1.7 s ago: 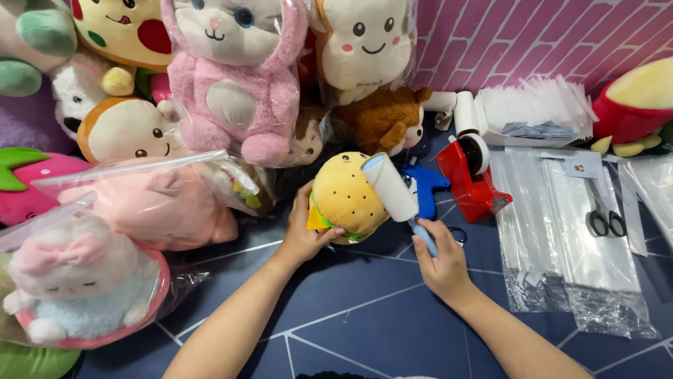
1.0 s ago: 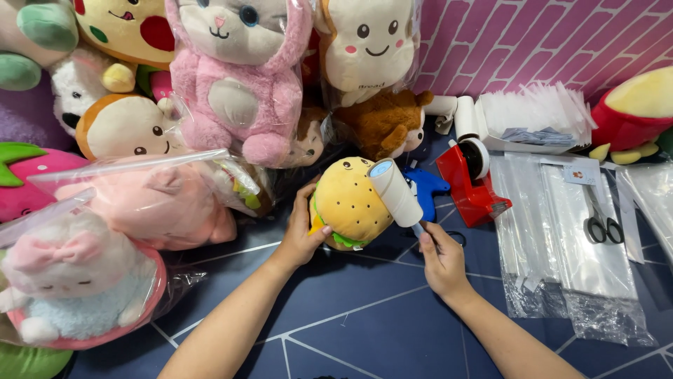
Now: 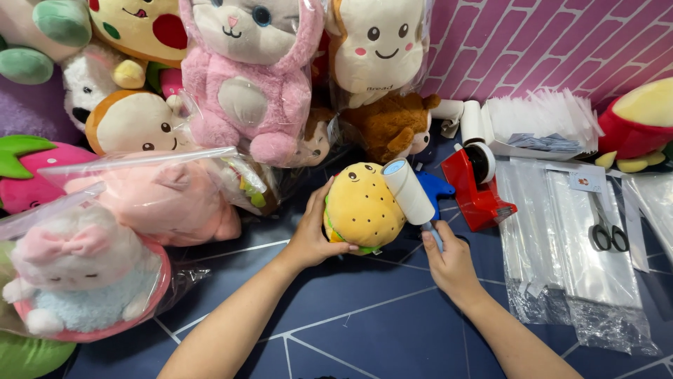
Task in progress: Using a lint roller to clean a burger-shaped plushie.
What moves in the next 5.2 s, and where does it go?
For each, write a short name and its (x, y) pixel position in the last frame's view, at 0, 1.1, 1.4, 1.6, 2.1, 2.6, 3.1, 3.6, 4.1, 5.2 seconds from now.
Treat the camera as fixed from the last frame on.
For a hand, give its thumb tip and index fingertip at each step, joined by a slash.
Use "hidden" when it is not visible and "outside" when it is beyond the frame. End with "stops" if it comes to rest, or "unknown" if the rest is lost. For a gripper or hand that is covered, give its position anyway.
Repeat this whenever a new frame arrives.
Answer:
burger plushie: (363, 207) (359, 207) (359, 205) (359, 206) (355, 199) (358, 194) (363, 198) (364, 197) (366, 202) (366, 210)
lint roller with blue handle: (411, 197) (406, 203) (403, 208) (402, 203) (403, 201) (383, 215) (382, 219) (369, 234) (415, 183) (404, 191)
left hand: (361, 249)/(335, 177) (352, 248)/(332, 177) (352, 245)/(330, 177) (353, 246)/(332, 176) (349, 234)/(328, 180) (354, 237)/(327, 178) (354, 239)/(334, 179) (350, 238)/(334, 181) (357, 238)/(338, 184) (354, 243)/(336, 184)
right hand: (429, 230)/(420, 233) (421, 231)/(418, 231) (425, 240)/(426, 223) (424, 240)/(422, 225) (430, 231)/(425, 217) (414, 245)/(408, 229) (422, 261)/(411, 238) (413, 267)/(402, 245) (446, 227)/(437, 205) (441, 235)/(428, 214)

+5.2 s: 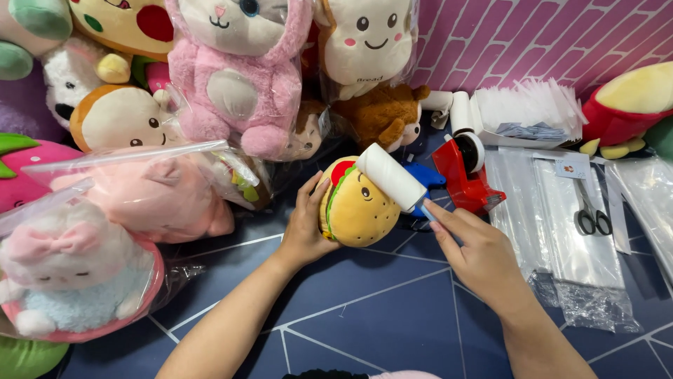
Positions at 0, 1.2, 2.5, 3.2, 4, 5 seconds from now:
burger plushie: (359, 202) (354, 194) (358, 202) (341, 186) (344, 192) (341, 196)
lint roller with blue handle: (396, 182) (390, 174) (430, 163) (360, 208) (358, 203) (347, 229)
left hand: (347, 236)/(328, 177) (349, 231)/(322, 169) (343, 237)/(330, 176) (312, 200)/(307, 171) (309, 200)/(308, 172) (296, 188)/(310, 190)
right hand: (434, 224)/(421, 204) (420, 217)/(415, 198) (460, 211)/(450, 189) (406, 246)/(396, 228) (401, 240)/(394, 222) (398, 255)/(385, 234)

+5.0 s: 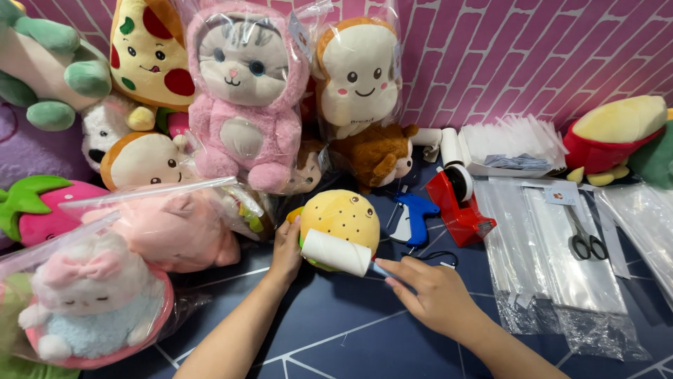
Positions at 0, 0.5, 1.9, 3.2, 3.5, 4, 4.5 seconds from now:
burger plushie: (340, 227) (337, 230) (335, 245) (339, 251) (336, 234) (335, 242) (337, 243)
lint roller with blue handle: (344, 256) (342, 257) (370, 219) (362, 221) (327, 268) (368, 232) (369, 242)
right hand: (392, 281)/(380, 260) (380, 275)/(372, 259) (398, 249)/(406, 258) (390, 253)/(407, 264) (361, 287)/(381, 290) (389, 261)/(403, 275) (387, 270)/(397, 278)

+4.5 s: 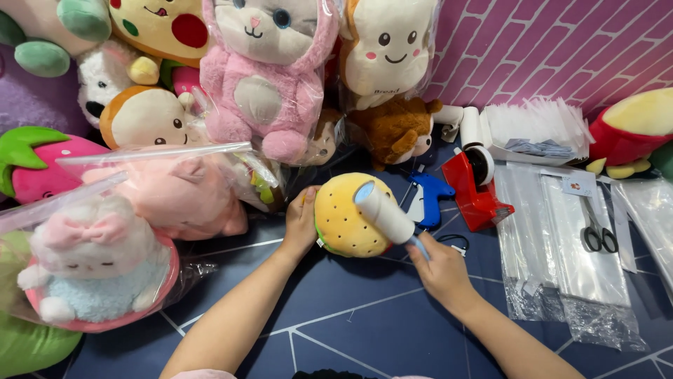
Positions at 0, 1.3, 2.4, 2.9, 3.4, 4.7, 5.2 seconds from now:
burger plushie: (353, 216) (354, 225) (360, 214) (362, 208) (362, 210) (367, 204) (373, 207)
lint roller with blue handle: (389, 217) (392, 202) (364, 251) (372, 254) (379, 244) (415, 203) (420, 200)
left hand: (310, 190)/(329, 190) (316, 191)/(330, 205) (320, 190)/(332, 198) (320, 188)/(332, 194) (321, 189)/(333, 192) (343, 216)/(339, 179) (363, 246)/(350, 179)
right hand: (406, 247)/(415, 255) (421, 232)/(435, 247) (399, 272)/(411, 275) (407, 271)/(419, 275) (409, 263)/(417, 261) (431, 236)/(430, 242) (434, 236)/(428, 230)

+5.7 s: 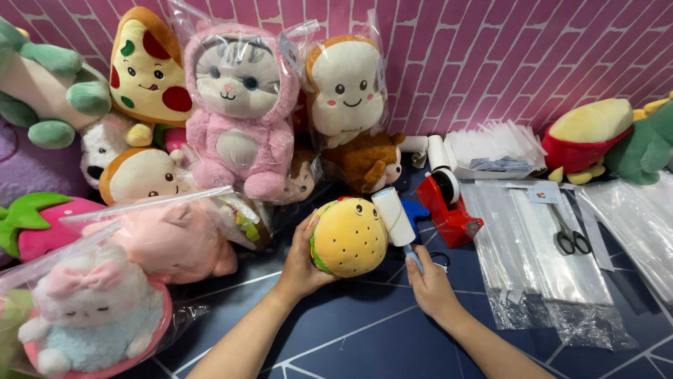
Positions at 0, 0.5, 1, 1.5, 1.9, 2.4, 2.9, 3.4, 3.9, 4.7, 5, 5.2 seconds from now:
burger plushie: (349, 237) (350, 242) (336, 229) (339, 227) (340, 227) (340, 230) (339, 229) (338, 232) (338, 230) (340, 228) (344, 231) (337, 229)
lint roller with blue handle: (396, 222) (390, 223) (395, 262) (363, 266) (377, 253) (423, 206) (385, 245) (372, 229) (371, 232) (389, 199) (386, 201) (374, 226)
right hand: (409, 258)/(405, 258) (401, 255)/(399, 256) (405, 274)/(409, 267) (389, 283)/(391, 274) (391, 281)/(393, 273) (433, 241)/(434, 242) (407, 261)/(405, 254) (411, 250)/(404, 247) (409, 246)/(403, 245) (417, 230)/(419, 234) (413, 226)/(420, 237) (403, 250)/(410, 253)

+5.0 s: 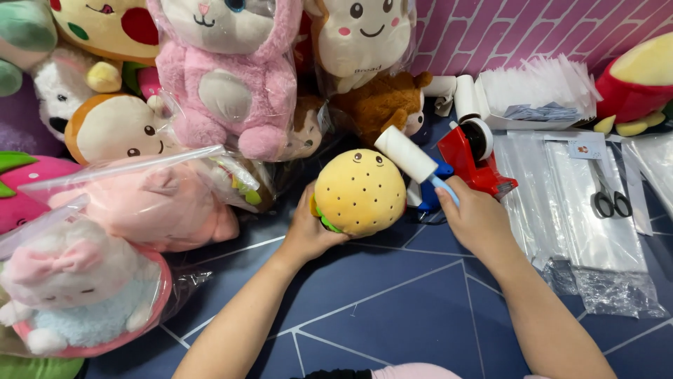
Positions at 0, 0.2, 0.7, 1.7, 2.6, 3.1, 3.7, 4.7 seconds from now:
burger plushie: (360, 193) (352, 190) (355, 190) (359, 191) (346, 189) (336, 186) (333, 191) (338, 192)
lint roller with blue handle: (410, 159) (395, 188) (405, 184) (376, 210) (384, 208) (444, 163) (383, 198) (386, 195)
left hand: (355, 238)/(331, 185) (353, 234)/(327, 187) (351, 223)/(330, 188) (350, 216)/(329, 189) (350, 228)/(313, 178) (344, 227)/(292, 181) (348, 229)/(309, 182) (355, 228)/(317, 185)
right hand: (441, 190)/(446, 200) (428, 217)/(434, 219) (423, 214)/(430, 218) (407, 235)/(414, 229) (414, 229)/(412, 229) (445, 210)/(452, 193) (406, 234)/(405, 223) (410, 231)/(407, 219)

